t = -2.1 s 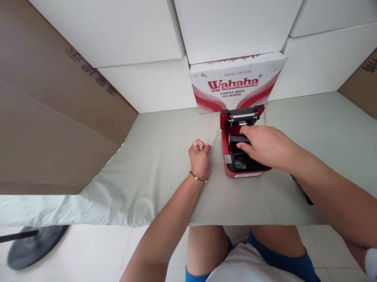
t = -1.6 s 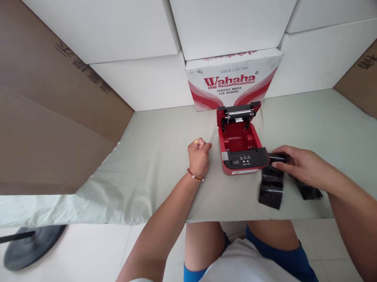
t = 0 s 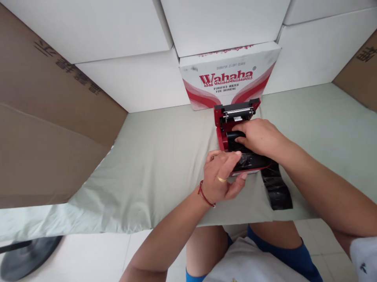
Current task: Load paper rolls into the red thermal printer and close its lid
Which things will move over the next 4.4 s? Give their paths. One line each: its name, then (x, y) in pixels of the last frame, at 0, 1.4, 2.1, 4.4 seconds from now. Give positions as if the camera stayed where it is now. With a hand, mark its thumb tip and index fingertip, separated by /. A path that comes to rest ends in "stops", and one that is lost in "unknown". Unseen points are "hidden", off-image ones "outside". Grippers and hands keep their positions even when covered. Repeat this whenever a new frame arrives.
red and black thermal printer lid: (237, 112) (238, 130) stops
black paper roll with longer tail: (275, 183) (275, 183) (275, 183) (299, 166)
black paper roll with shorter tail: (237, 139) (239, 157) stops
left hand: (245, 173)/(249, 156) (217, 157)/(220, 138) (226, 156)/(210, 126) (200, 131)/(190, 147)
right hand: (237, 136)/(233, 134) (264, 143)/(250, 139) (253, 172)/(247, 163) (297, 168)/(288, 149)

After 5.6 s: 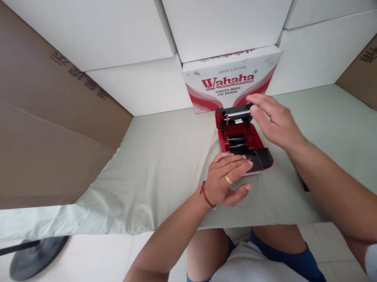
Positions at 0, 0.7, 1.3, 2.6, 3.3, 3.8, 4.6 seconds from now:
red and black thermal printer lid: (234, 115) (245, 134) (244, 124) (240, 115) stops
black paper roll with longer tail: (237, 143) (240, 142) (243, 141) (300, 160) (278, 170) stops
black paper roll with shorter tail: (304, 185) (304, 185) (304, 185) hidden (303, 155) (268, 151) (238, 144)
left hand: (254, 188)/(258, 166) (227, 154)/(223, 138) (232, 157)/(216, 127) (201, 130)/(196, 153) (211, 142)/(207, 142) (209, 142)/(206, 143) (251, 177)/(254, 169)
right hand: (253, 106)/(246, 97) (269, 146)/(256, 147) (259, 177)/(251, 171) (294, 162)/(295, 155) (298, 153)/(294, 152) (263, 149)/(253, 142) (251, 125)/(247, 128)

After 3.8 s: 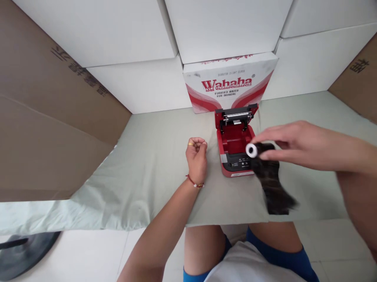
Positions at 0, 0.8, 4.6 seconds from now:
black paper roll with longer tail: (277, 205) (277, 205) (269, 144)
black paper roll with shorter tail: (261, 151) (234, 144) (294, 164)
left hand: (206, 141)/(203, 142) (245, 175)/(248, 167) (207, 139)/(204, 145)
right hand: (257, 149)/(248, 143) (246, 126)/(243, 128) (275, 152)/(265, 144)

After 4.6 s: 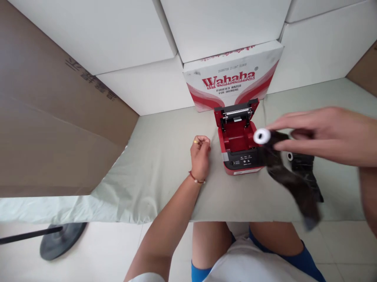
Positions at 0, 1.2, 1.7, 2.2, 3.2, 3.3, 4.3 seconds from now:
red and black thermal printer lid: (236, 113) (234, 115) (244, 128) (245, 128) (237, 111) stops
black paper roll with longer tail: (273, 141) (237, 141) (245, 155) (245, 155) (239, 140) stops
left hand: (209, 137)/(207, 143) (248, 173)/(256, 167) (224, 162)/(222, 139) (226, 154)/(220, 140) (198, 134)/(205, 128) (192, 132)/(203, 126) (194, 130)/(192, 146)
right hand: (278, 149)/(269, 141) (249, 107)/(241, 103) (263, 150)/(254, 135) (260, 162)/(253, 144) (243, 134)/(241, 137) (242, 135)/(241, 137) (239, 138)/(238, 136)

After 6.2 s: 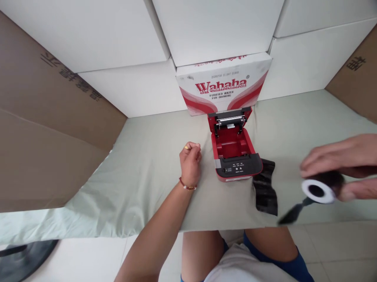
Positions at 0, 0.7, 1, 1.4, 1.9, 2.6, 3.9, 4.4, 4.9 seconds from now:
red and black thermal printer lid: (230, 120) (230, 120) (230, 120) (231, 138) (232, 137) (234, 139) (229, 120) stops
black paper roll with longer tail: (265, 175) (265, 175) (265, 175) (265, 175) (265, 175) (265, 175) (265, 175) (267, 168) (253, 162)
black paper roll with shorter tail: hidden (230, 144) (229, 147) (238, 165) (234, 156) (234, 156) hidden (290, 188) (290, 188)
left hand: (201, 142)/(197, 152) (239, 181)/(246, 174) (239, 181)/(247, 175) (237, 181)/(246, 176) (208, 161)/(215, 148) (220, 161)/(204, 131) (204, 146)/(195, 147) (203, 147)/(185, 154) (205, 148)/(191, 153)

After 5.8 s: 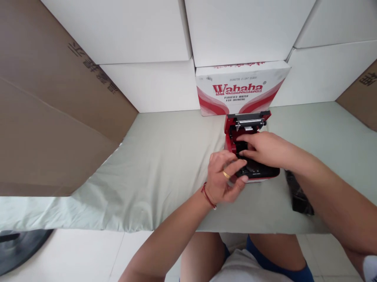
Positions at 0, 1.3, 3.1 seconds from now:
left hand: (246, 176)/(247, 164) (234, 162)/(226, 140) (201, 135)/(192, 152)
right hand: (245, 150)/(239, 145) (270, 179)/(258, 166) unknown

